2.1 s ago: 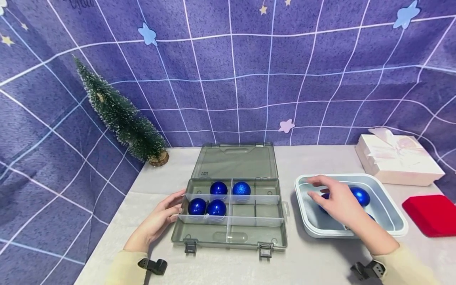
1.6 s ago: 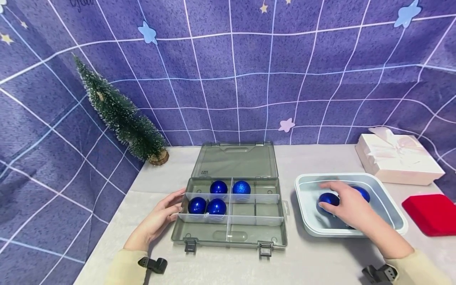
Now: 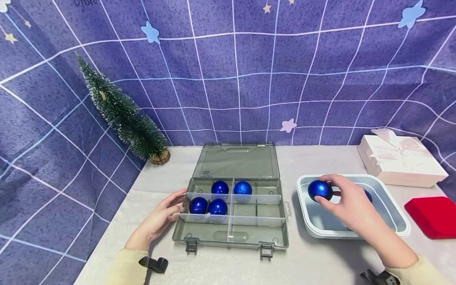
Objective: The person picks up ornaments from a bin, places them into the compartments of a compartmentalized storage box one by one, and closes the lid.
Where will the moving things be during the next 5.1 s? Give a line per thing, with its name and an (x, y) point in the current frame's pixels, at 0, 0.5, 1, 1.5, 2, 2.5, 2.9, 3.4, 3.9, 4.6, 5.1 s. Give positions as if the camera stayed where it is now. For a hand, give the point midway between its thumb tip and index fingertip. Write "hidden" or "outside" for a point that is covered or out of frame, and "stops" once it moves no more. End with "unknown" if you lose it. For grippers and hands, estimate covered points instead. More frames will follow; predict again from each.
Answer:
satin blue ball ornament: (320, 192) (298, 190) (278, 194) (255, 202) (246, 206) (242, 208) stops
satin blue ball ornament: (367, 196) (367, 196) (367, 196) (367, 196) (367, 196) (367, 196) (367, 196) (367, 196) (367, 196) (367, 196) (358, 201)
right hand: (313, 189) (292, 187) (271, 194) (247, 201) (238, 205) (236, 209) (239, 207) (264, 190) (303, 174) (341, 174) (346, 184)

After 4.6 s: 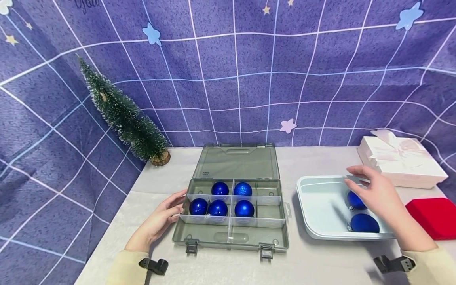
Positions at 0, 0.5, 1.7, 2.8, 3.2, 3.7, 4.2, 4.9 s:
satin blue ball ornament: (358, 199) (358, 199) (353, 200) (326, 191) (305, 192) (281, 198) (273, 204) (271, 208)
right hand: (342, 174) (347, 184) (342, 195) (319, 186) (297, 188) (273, 195) (263, 202) (263, 207)

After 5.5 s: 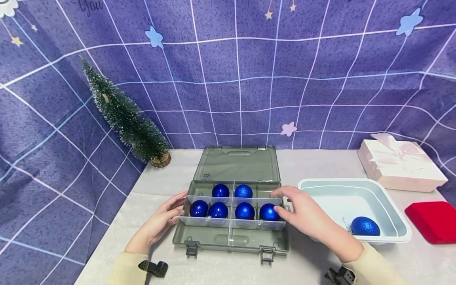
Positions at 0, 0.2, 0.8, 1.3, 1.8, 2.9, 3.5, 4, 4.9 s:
glittery blue ball ornament: (365, 228) (365, 228) (365, 228) (365, 228) (365, 228) (354, 220) (335, 204) (318, 202) (272, 214)
right hand: (268, 201) (278, 197) (330, 186) (351, 198) (351, 211) (344, 213) (330, 197) (313, 196) (264, 209)

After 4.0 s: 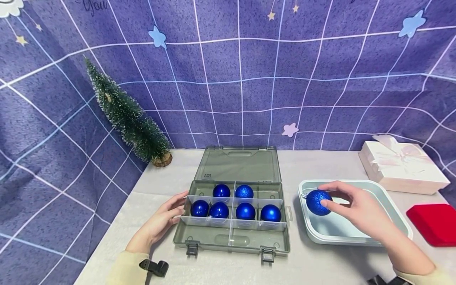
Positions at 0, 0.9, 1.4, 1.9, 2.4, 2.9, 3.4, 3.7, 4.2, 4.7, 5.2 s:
glittery blue ball ornament: (319, 203) (273, 214) (251, 223) (233, 224) (220, 225) (210, 229) (208, 233) stops
left hand: (181, 202) (181, 202) (181, 203) (181, 202) (181, 203) (181, 203) (181, 202) (181, 202) (181, 202) (180, 192) (179, 170)
right hand: (315, 197) (265, 209) (244, 219) (225, 220) (211, 220) (200, 226) (198, 230) (200, 233) (207, 228) (234, 205) (263, 167)

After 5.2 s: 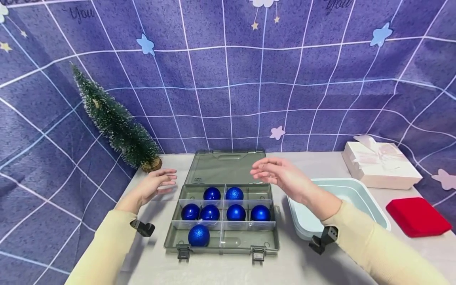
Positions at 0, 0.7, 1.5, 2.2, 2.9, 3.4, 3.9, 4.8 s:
translucent gray storage box lid: (228, 168) (228, 168) (229, 167) (227, 163) (226, 155) (225, 152) (223, 153) (220, 160)
left hand: (169, 174) (180, 169) (184, 171) (183, 167) (178, 159) (175, 157) (173, 156) (164, 155)
right hand: (251, 168) (260, 158) (261, 165) (261, 162) (262, 157) (263, 154) (266, 155) (269, 151)

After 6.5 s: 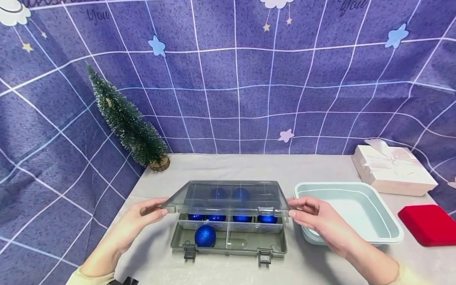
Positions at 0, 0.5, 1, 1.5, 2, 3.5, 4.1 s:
translucent gray storage box lid: (229, 196) (231, 206) (231, 214) stops
left hand: (162, 205) (165, 220) (168, 230) (171, 230) (208, 229) (245, 251) (244, 250)
right hand: (284, 208) (284, 227) (282, 239) (282, 244) (284, 246) (276, 268) (269, 267)

